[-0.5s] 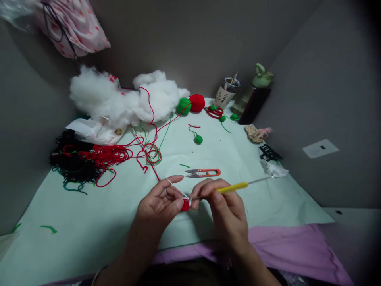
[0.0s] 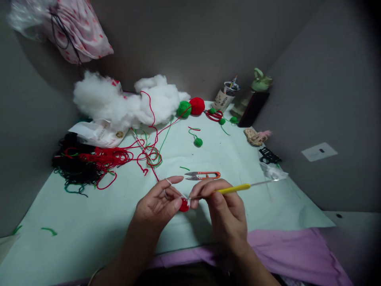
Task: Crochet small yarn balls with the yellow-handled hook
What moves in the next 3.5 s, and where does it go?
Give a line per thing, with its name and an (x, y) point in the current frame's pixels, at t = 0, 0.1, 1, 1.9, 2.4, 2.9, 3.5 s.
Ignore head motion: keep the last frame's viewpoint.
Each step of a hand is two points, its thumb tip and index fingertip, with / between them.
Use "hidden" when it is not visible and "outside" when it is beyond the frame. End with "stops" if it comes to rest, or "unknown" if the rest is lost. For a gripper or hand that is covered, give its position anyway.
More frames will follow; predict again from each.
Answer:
yellow-handled crochet hook: (232, 189) (231, 189) (235, 242) (232, 201) (232, 214) (223, 194) (224, 195)
left hand: (184, 194)/(181, 178) (183, 194)/(180, 178) (189, 204)/(184, 182) (188, 204)/(183, 179) (185, 194)/(186, 180) (189, 201)/(183, 178) (191, 202)/(178, 175)
right hand: (214, 193)/(202, 196) (213, 193)/(202, 198) (202, 221)/(187, 212) (211, 202)/(201, 202) (202, 204)/(193, 197) (203, 192)/(195, 192) (204, 193)/(197, 195)

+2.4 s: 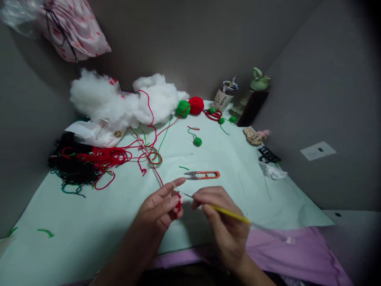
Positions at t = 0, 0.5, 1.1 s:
yellow-handled crochet hook: (231, 214) (222, 194) (223, 195)
small red and white crochet piece: (178, 203) (184, 203) (188, 203)
left hand: (183, 195)/(185, 180) (188, 202)/(182, 178) (190, 202)/(177, 175)
right hand: (201, 205)/(192, 198) (202, 193)/(194, 193) (203, 194)/(195, 195)

